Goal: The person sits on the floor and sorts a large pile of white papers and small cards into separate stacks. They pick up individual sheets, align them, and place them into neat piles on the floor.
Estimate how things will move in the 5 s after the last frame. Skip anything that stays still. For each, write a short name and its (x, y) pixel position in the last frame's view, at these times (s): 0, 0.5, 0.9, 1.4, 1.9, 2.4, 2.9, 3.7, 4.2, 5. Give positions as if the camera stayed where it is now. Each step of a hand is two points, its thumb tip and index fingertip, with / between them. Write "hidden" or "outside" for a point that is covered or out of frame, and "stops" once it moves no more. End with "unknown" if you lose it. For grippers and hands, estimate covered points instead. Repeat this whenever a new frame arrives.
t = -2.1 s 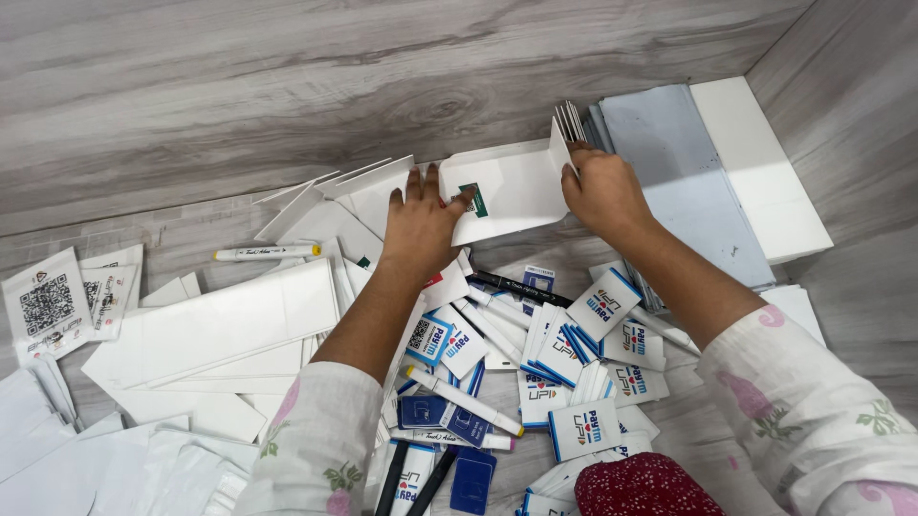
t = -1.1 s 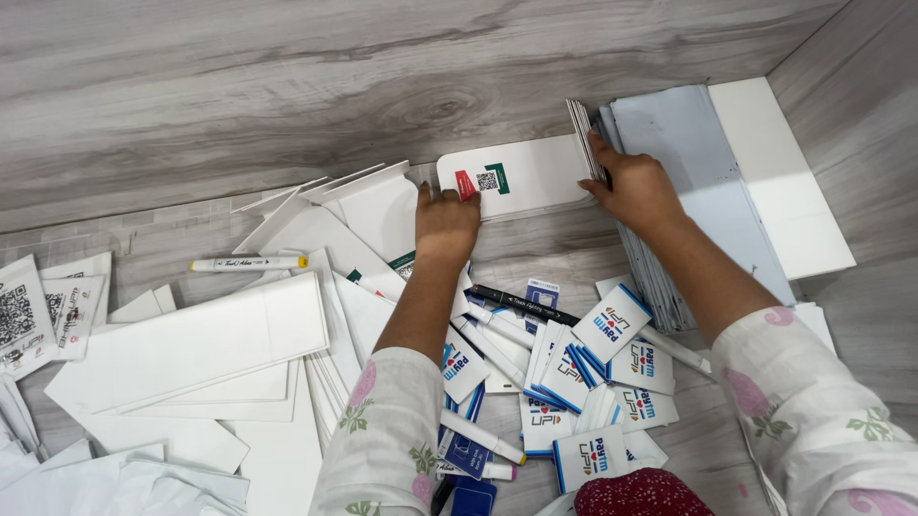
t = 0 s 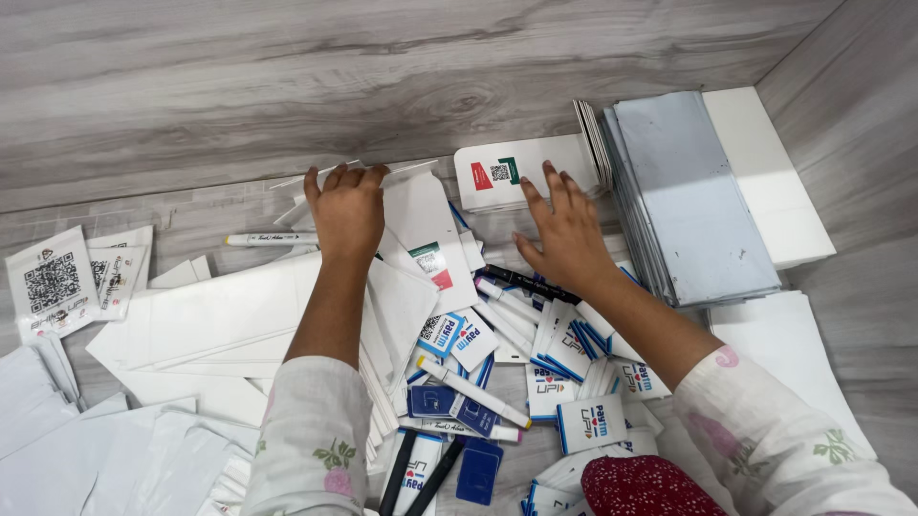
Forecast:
bunch of white folded QR code stands: (422, 232) (512, 265) (528, 285) (533, 331) (554, 340) (543, 305) (522, 331) (531, 233) (458, 166) (521, 144)
left hand: (374, 187)/(381, 168) (462, 199)/(456, 184) (320, 213)/(312, 215) (494, 191)/(499, 185) (540, 224)/(530, 223) (507, 287)/(487, 256) (445, 312)/(463, 277) (433, 220)/(410, 185) (393, 179)/(378, 171) (475, 197)/(465, 150)
right hand: (517, 237)/(527, 179) (515, 244)/(518, 241) (537, 266)/(534, 256) (538, 265)/(534, 253) (585, 262)/(554, 263) (555, 282)/(552, 263) (569, 284)/(564, 234) (586, 222)/(606, 143) (573, 179)/(575, 146) (571, 202)/(585, 152)

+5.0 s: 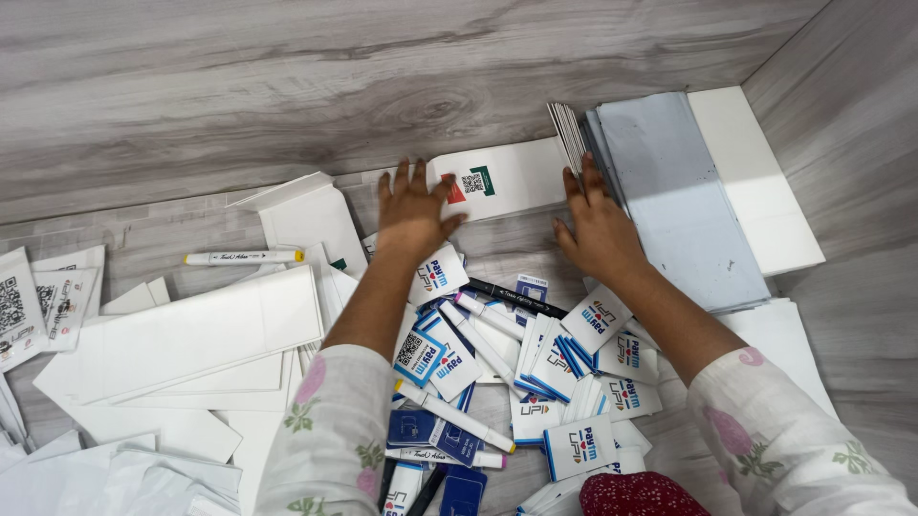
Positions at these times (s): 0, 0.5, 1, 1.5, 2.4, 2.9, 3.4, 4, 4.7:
bunch of white folded QR code stands: (502, 179) (481, 215) (481, 215) (481, 215) (481, 215) hidden hidden hidden hidden
pair of white folded QR code stands: (310, 224) (328, 226) (464, 215) (497, 283) (480, 241) (480, 182) (505, 198) stops
left hand: (457, 217)/(445, 168) (282, 190)/(287, 185) (467, 209)/(490, 143) (490, 291)/(441, 212) (406, 264)/(382, 228) (467, 222)/(396, 170) (453, 289)/(420, 230) outside outside/(165, 489)
right hand: (557, 222)/(571, 170) (529, 233)/(564, 164) (481, 239)/(547, 172) (573, 223)/(579, 196) (560, 220)/(585, 169) (566, 229)/(593, 165) (552, 286)/(574, 213) outside/(488, 488) (488, 470)/(483, 404)

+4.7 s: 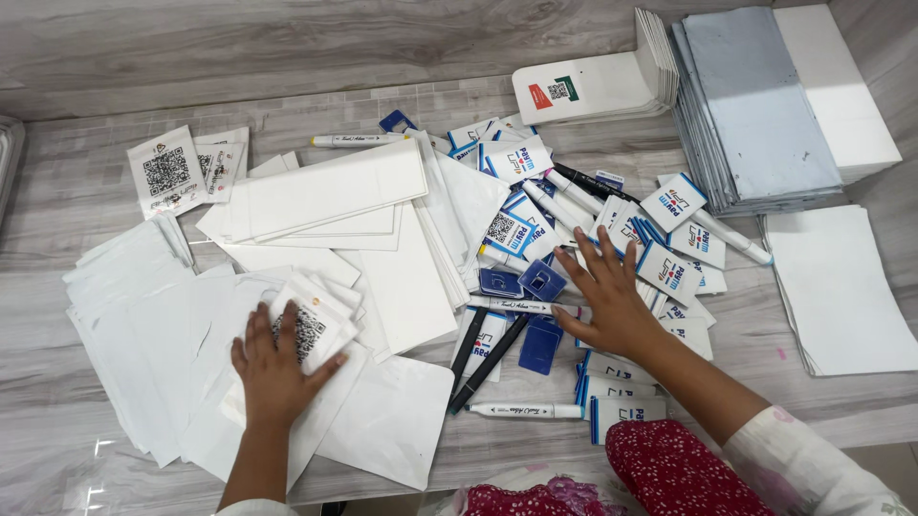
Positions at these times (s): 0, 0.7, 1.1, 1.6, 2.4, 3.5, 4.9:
bunch of long white cards: (327, 191) (335, 185) (442, 220) (512, 206) (413, 222) (648, 157) (566, 222)
left hand: (345, 355)/(291, 302) (288, 206)/(240, 184) (379, 254)/(350, 209) (448, 276)/(460, 185) (444, 292)/(383, 253) (540, 209)/(547, 158) (461, 215)/(465, 231)
right hand: (555, 312)/(556, 251) (482, 252)/(471, 250) (521, 233)/(513, 237) (556, 229)/(552, 212) (457, 300)/(454, 285) (791, 204)/(766, 170) (669, 195)/(644, 213)

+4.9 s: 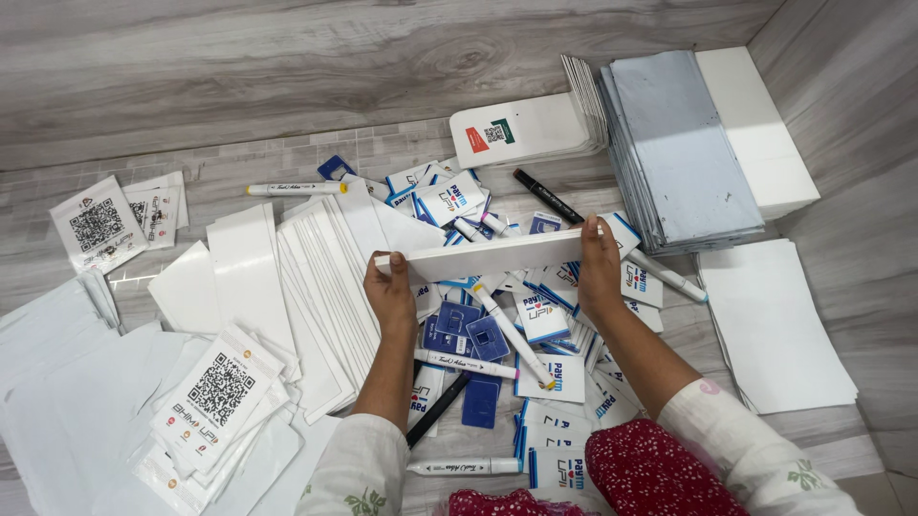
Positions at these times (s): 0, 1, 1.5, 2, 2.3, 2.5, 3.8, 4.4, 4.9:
bunch of long white cards: (491, 255) (748, 158) (764, 131) (753, 119) (744, 107) (742, 108) (753, 118) stops
bunch of long white cards: (244, 275) (244, 275) (244, 275) (244, 275) (244, 275) (244, 275) (252, 284) (432, 269) (424, 281)
left hand: (396, 250)/(404, 264) (743, 203)/(702, 172) (737, 173)/(717, 158) (726, 200)/(715, 164) (726, 210)/(713, 165) (724, 215)/(714, 168) (253, 293)/(186, 311) (446, 272)/(400, 247) (470, 279)/(428, 245)
right hand: (591, 221)/(573, 239) (821, 240)/(780, 229) (793, 209)/(779, 212) (814, 197)/(773, 187) (813, 165)/(769, 155) (806, 160)/(766, 152) (465, 304)/(447, 306) (479, 272)/(460, 281) (481, 276)/(471, 274)

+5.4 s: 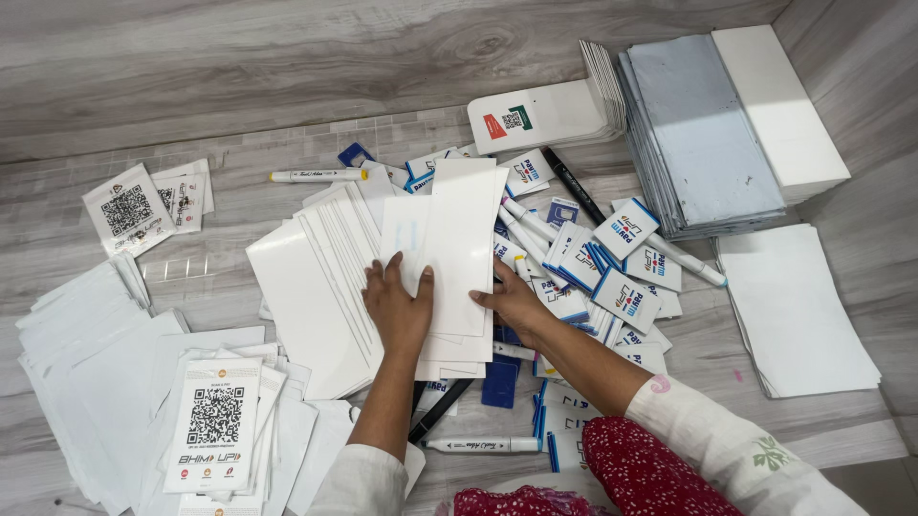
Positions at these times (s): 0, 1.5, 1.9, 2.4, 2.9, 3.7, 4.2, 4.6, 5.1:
bunch of long white cards: (452, 269) (486, 247) (489, 255) (507, 244) (624, 139) (801, 114) (785, 100) (777, 87) (778, 98)
left hand: (428, 273)/(398, 257) (366, 233)/(382, 229) (399, 240)/(413, 253) (391, 218)/(413, 235) (647, 223)/(618, 199) (795, 209)/(758, 149) (779, 196)/(765, 133) (779, 186)/(777, 114) (699, 215)/(693, 158)
right hand: (471, 297)/(489, 257) (597, 213)/(574, 220) (599, 228)/(573, 238) (600, 228)/(583, 238) (736, 218)/(674, 207) (835, 184)/(800, 189) (834, 201)/(832, 198) (843, 147)/(822, 140) (832, 162)/(836, 159)

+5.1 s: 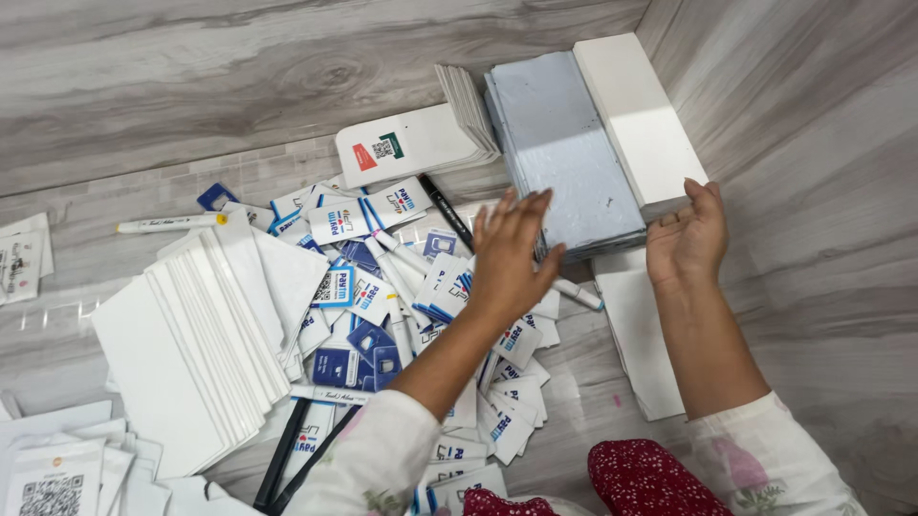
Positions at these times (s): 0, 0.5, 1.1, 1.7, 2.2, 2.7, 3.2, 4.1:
bunch of long white cards: (165, 373) (170, 356) (200, 363) (338, 323) (371, 297) (391, 316) (363, 319) (373, 287)
left hand: (562, 249)/(546, 191) (203, 343)/(136, 327) (225, 337)/(176, 323) (381, 313)/(348, 278) (360, 326)/(321, 296) (346, 331)/(349, 299) (242, 316)/(266, 306) (231, 232)/(249, 232)
right hand: (689, 184)/(701, 177) (423, 323)/(400, 324) (345, 351)/(342, 352) (385, 289)/(359, 290) (409, 288)/(399, 282) (480, 251)/(465, 243) (480, 271)/(455, 292) (520, 264)/(497, 270)

